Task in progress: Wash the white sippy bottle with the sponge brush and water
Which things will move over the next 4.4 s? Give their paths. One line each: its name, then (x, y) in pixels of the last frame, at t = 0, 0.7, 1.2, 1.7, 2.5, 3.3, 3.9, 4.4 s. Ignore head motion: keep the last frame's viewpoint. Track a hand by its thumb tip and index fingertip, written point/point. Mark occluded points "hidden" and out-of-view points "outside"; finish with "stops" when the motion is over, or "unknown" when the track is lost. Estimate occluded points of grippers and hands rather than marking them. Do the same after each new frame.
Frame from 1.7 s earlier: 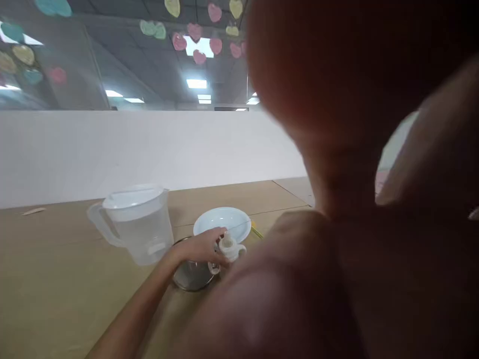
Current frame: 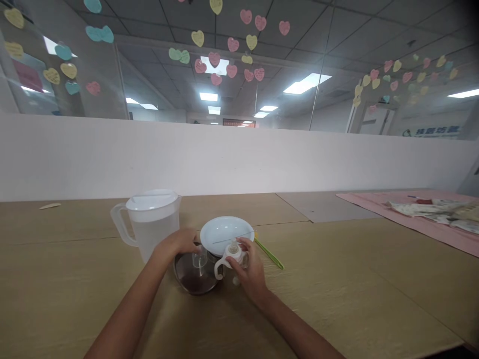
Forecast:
clear dome bottle cap: (199, 258) (236, 239) (233, 244) (232, 245) (233, 246) (237, 248) (226, 221) hidden
left hand: (202, 254)/(204, 246) (234, 246)/(235, 229) (232, 251)/(238, 239) (228, 253)/(234, 241) (219, 243)/(221, 215) (237, 258)/(238, 250) (234, 225)/(231, 209) (222, 255)/(235, 244)
right hand: (230, 259)/(239, 241) (229, 259)/(244, 235) (229, 262)/(239, 236) (227, 260)/(238, 236) (229, 262)/(249, 230) (226, 264)/(231, 256) (225, 268)/(237, 237) (225, 269)/(237, 237)

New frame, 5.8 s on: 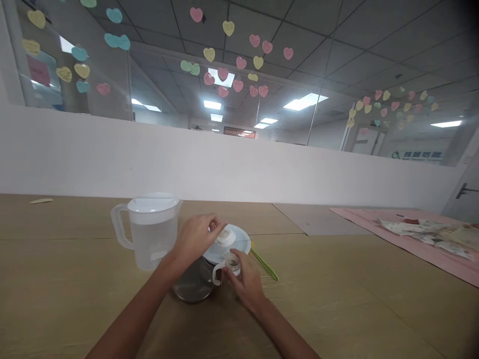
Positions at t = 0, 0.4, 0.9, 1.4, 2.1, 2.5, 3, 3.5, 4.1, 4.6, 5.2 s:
translucent water pitcher: (154, 231) (154, 231) (154, 231) (154, 231) (154, 231) (154, 231) (153, 233) (155, 233) (175, 212) (181, 210) (183, 213)
white screw collar ring: (227, 237) (201, 225) (197, 230) (223, 224) (237, 217) (231, 236) (225, 254) stops
clear silicone nipple: (225, 231) (203, 220) (200, 225) (208, 222) (218, 218) hidden hidden hidden hidden hidden hidden
left hand: (225, 222)/(218, 232) (203, 211)/(202, 218) (198, 216)/(199, 223) (223, 223)/(226, 223) (215, 212)/(216, 220) (211, 249)/(215, 249) (121, 192)/(127, 194) (133, 202)/(129, 199) (178, 201)/(170, 185) (193, 206)/(192, 192) (198, 213)/(200, 199)
right hand: (227, 269)/(230, 252) (238, 235)/(239, 231) (226, 249)/(224, 233) (213, 236)/(214, 204) (224, 219)/(229, 208) (223, 242)/(227, 240) (237, 234)/(235, 237) (277, 240)/(275, 246) (271, 246)/(269, 251) (262, 251)/(262, 258) (262, 250)/(262, 257)

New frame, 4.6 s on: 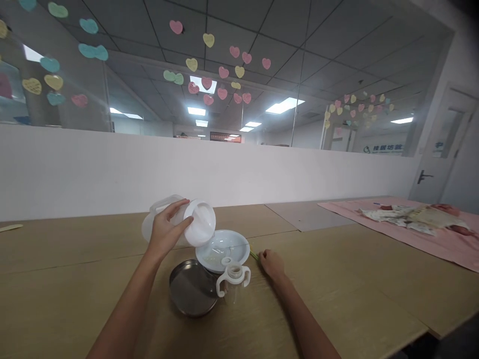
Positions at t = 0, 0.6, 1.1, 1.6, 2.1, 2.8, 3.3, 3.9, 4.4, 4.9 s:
translucent water pitcher: (178, 221) (181, 225) (181, 225) (178, 224) (190, 234) hidden hidden (152, 244) stops
left hand: (192, 217)/(190, 202) (198, 223)/(198, 209) (199, 223)/(200, 208) (198, 222)/(198, 206) (204, 220)/(200, 203) unknown

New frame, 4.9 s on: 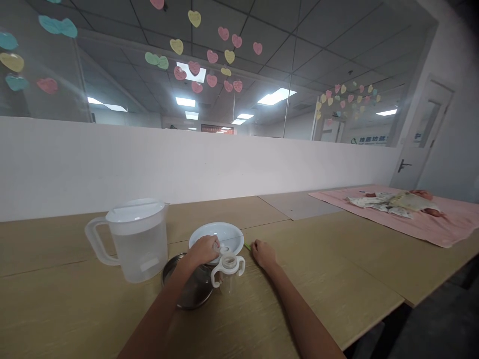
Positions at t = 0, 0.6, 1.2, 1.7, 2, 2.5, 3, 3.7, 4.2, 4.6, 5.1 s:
yellow sponge brush with green handle: (248, 248) (263, 233) (238, 230) (237, 233) (243, 225) (228, 232) (233, 234) (237, 237) (238, 233) stops
thin straw with white weighted end: hidden (212, 234) (215, 227) (212, 231) (207, 234) (210, 226) (215, 230) (187, 248) (181, 280) (179, 287) (179, 287)
left hand: (215, 252)/(219, 249) (214, 227)/(206, 215) (216, 221)/(217, 218) (217, 218)/(216, 231) (208, 211)/(212, 223) (207, 213)/(214, 209) (212, 216)/(218, 215) (194, 239)/(194, 241) (190, 249)/(187, 253) (215, 244)/(215, 245) (218, 246)/(219, 245)
right hand: (253, 243)/(254, 250) (266, 241)/(264, 243) (246, 239)/(243, 243) (245, 241)/(243, 248) (252, 238)/(247, 235) (248, 239)/(239, 231) (254, 239)/(247, 239) (256, 241)/(251, 243) stops

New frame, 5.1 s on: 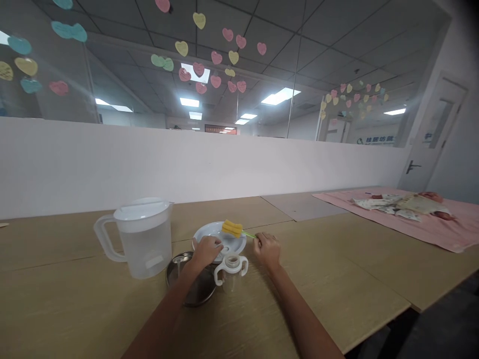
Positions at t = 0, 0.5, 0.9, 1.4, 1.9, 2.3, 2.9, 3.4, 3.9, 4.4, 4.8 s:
yellow sponge brush with green handle: (242, 232) (238, 236) (237, 240) (239, 235) (242, 233) (242, 234) (253, 225) (242, 233) (242, 233) (242, 233) (237, 239)
clear dome bottle cap: hidden (216, 230) (221, 236) (226, 230) (226, 229) (223, 225) (181, 242) hidden hidden hidden hidden
left hand: (222, 245)/(222, 245) (217, 231)/(221, 211) (226, 242)/(232, 212) (227, 221)/(227, 231) (234, 234)/(233, 223) (229, 233)/(230, 218) (188, 246)/(192, 235) (193, 263)/(196, 245) (226, 250)/(227, 252) (215, 244)/(217, 242) (206, 239)/(206, 235)
right hand: (259, 239)/(256, 242) (256, 241)/(254, 246) (256, 244)/(252, 247) (246, 239)/(251, 244) (249, 237)/(253, 241) (249, 238)/(251, 245) (258, 233)/(262, 244) (249, 238)/(256, 245) (250, 236)/(256, 243) (249, 237)/(256, 244) (245, 241)/(252, 247)

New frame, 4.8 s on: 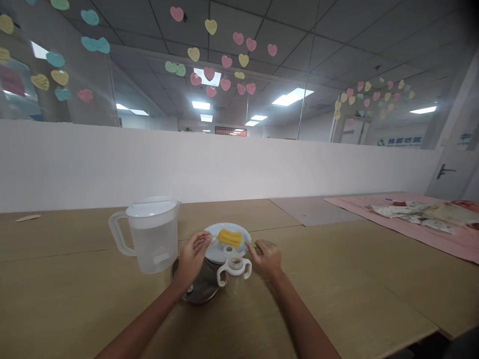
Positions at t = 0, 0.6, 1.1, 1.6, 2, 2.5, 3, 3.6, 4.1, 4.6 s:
clear sippy bottle with white handles: (235, 275) (235, 275) (235, 275) (235, 275) (235, 275) (235, 275) (235, 275) (235, 275) (240, 259) (206, 230)
yellow sponge brush with green handle: (241, 241) (239, 248) (244, 236) (246, 230) (247, 231) (246, 241) (251, 238) (251, 236) (263, 225) (243, 234)
white screw collar ring: (229, 250) (229, 250) (229, 250) (226, 250) (224, 250) (219, 234) (214, 229) (197, 282) stops
clear silicone nipple: (213, 239) (215, 240) (200, 281) (199, 281) (199, 281) (199, 281) (199, 281) hidden hidden hidden
left hand: (209, 239)/(210, 235) (211, 237)/(211, 235) (196, 273)/(201, 273) (229, 252)/(229, 252) (223, 256)/(224, 254) (226, 239)/(227, 241) (214, 235)/(216, 232) (215, 266)/(212, 266) (246, 264)/(243, 239) (215, 235)/(217, 218)
right hand: (249, 244)/(256, 250) (248, 248)/(255, 253) (256, 241)/(257, 246) (258, 239)/(258, 242) (258, 238)/(258, 244) (259, 241)/(259, 252) (262, 241)/(261, 253) (262, 239)/(262, 250) (266, 236)/(265, 243) (251, 244)/(252, 246)

